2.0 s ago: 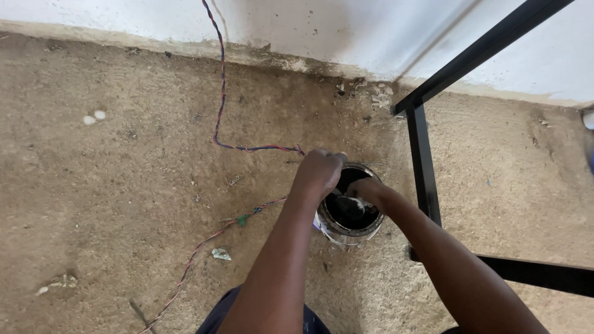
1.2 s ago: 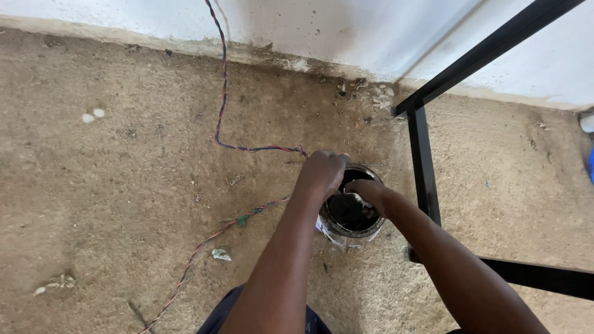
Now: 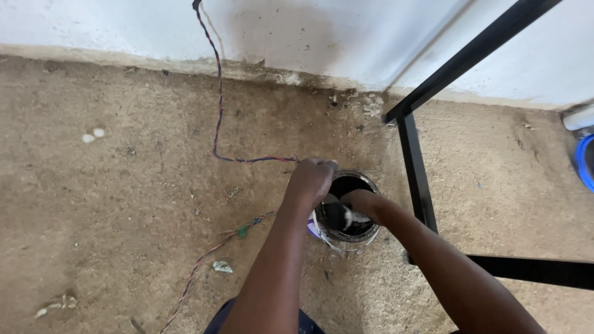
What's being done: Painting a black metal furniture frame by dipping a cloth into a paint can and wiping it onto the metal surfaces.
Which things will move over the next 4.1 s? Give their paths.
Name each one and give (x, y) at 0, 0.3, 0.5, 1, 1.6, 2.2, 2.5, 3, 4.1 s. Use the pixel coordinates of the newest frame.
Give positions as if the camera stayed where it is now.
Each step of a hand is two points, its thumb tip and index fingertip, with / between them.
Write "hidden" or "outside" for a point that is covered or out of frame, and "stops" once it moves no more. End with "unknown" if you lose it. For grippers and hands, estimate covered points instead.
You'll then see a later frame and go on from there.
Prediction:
paint-stained white cloth: (342, 216) (336, 209) (334, 218) (447, 269) outside (568, 265) outside outside (420, 253)
left hand: (332, 162)/(328, 165) (332, 163)/(330, 167) (316, 182)/(322, 164) (397, 156)/(395, 162) outside (589, 210)/(572, 215) outside (576, 236)/(567, 249) (429, 195)/(424, 210)
right hand: (336, 200)/(342, 208) (344, 208)/(343, 207) (341, 204)/(340, 207) (449, 243)/(434, 253) outside (584, 276)/(576, 268) outside unknown

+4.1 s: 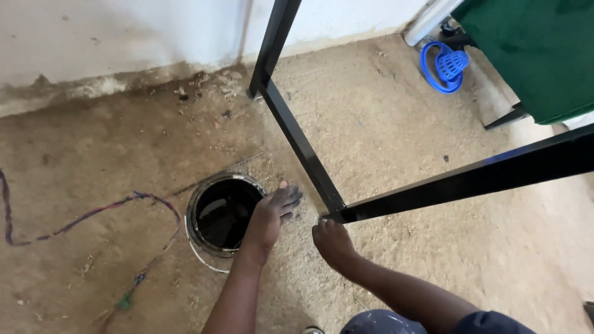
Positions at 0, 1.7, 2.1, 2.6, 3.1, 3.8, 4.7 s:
paint-stained white cloth: (324, 220) hidden hidden hidden (427, 229) (216, 227) (222, 223)

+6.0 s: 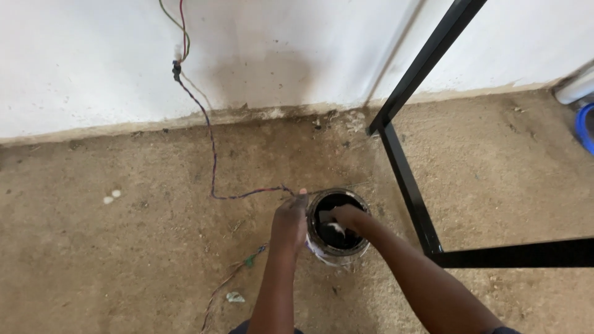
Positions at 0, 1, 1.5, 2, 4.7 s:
right hand: (330, 215)/(331, 219) (335, 215)/(337, 219) (325, 218)/(332, 223) (321, 225)/(327, 218) unknown

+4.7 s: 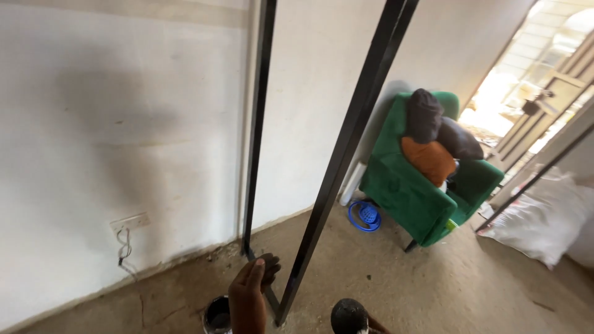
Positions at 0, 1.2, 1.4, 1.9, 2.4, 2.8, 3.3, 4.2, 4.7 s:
paint-stained white cloth: (348, 316) (343, 72) (320, 151) (368, 18) (311, 183) outside (318, 123) (308, 171) (333, 134)
left hand: (259, 261)/(269, 257) (261, 138)/(279, 137) (260, 145)/(276, 145) (271, 142)/(287, 145) (263, 143)/(280, 146) (279, 138)/(295, 143) (271, 148)/(283, 153) (257, 155)/(271, 161) (264, 167)/(280, 171)
right hand: (362, 296)/(340, 296) (333, 75)/(342, 63) (313, 152)/(320, 159) (378, 23)/(373, 28) (315, 191)/(314, 191) (375, 1)/(375, 3) (324, 136)/(319, 125) (315, 173)/(313, 174) (341, 132)/(344, 126)

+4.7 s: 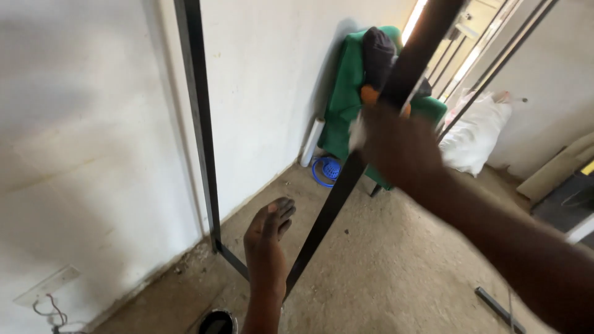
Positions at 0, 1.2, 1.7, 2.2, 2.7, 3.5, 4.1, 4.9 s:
paint-stained white cloth: (357, 133) outside (353, 216) (382, 150) (332, 274) (313, 260) (317, 287) (270, 294)
left hand: (272, 207)/(289, 199) (418, 151)/(395, 135) (373, 170)/(365, 159) (343, 181)/(338, 176) (314, 219)/(312, 218) (300, 241)/(303, 240) (244, 277)/(253, 273) (164, 253)/(182, 251)
right hand: (373, 129)/(373, 117) outside (354, 220)/(346, 225) (383, 163)/(383, 138) (337, 276)/(336, 267) (312, 266)/(312, 254) (325, 288)/(323, 282) (278, 294)/(277, 288)

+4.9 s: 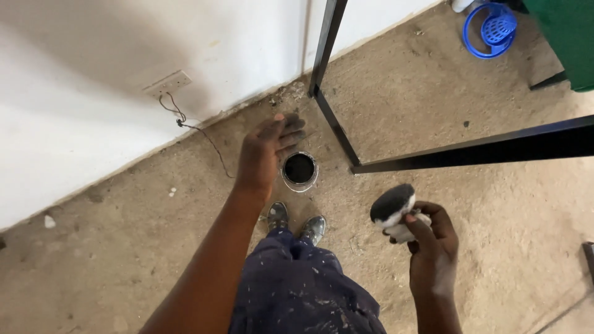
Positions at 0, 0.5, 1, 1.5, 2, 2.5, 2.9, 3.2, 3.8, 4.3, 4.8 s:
paint-stained white cloth: (397, 213) (390, 197) (389, 169) (479, 146) hidden hidden hidden hidden hidden hidden hidden
left hand: (280, 118)/(300, 118) (268, 133)/(288, 131) (293, 108)/(318, 118) (393, 52)/(418, 77) unknown
right hand: (410, 221)/(409, 210) (408, 203)/(403, 190) (405, 173)/(395, 163) (515, 143)/(502, 138) unknown

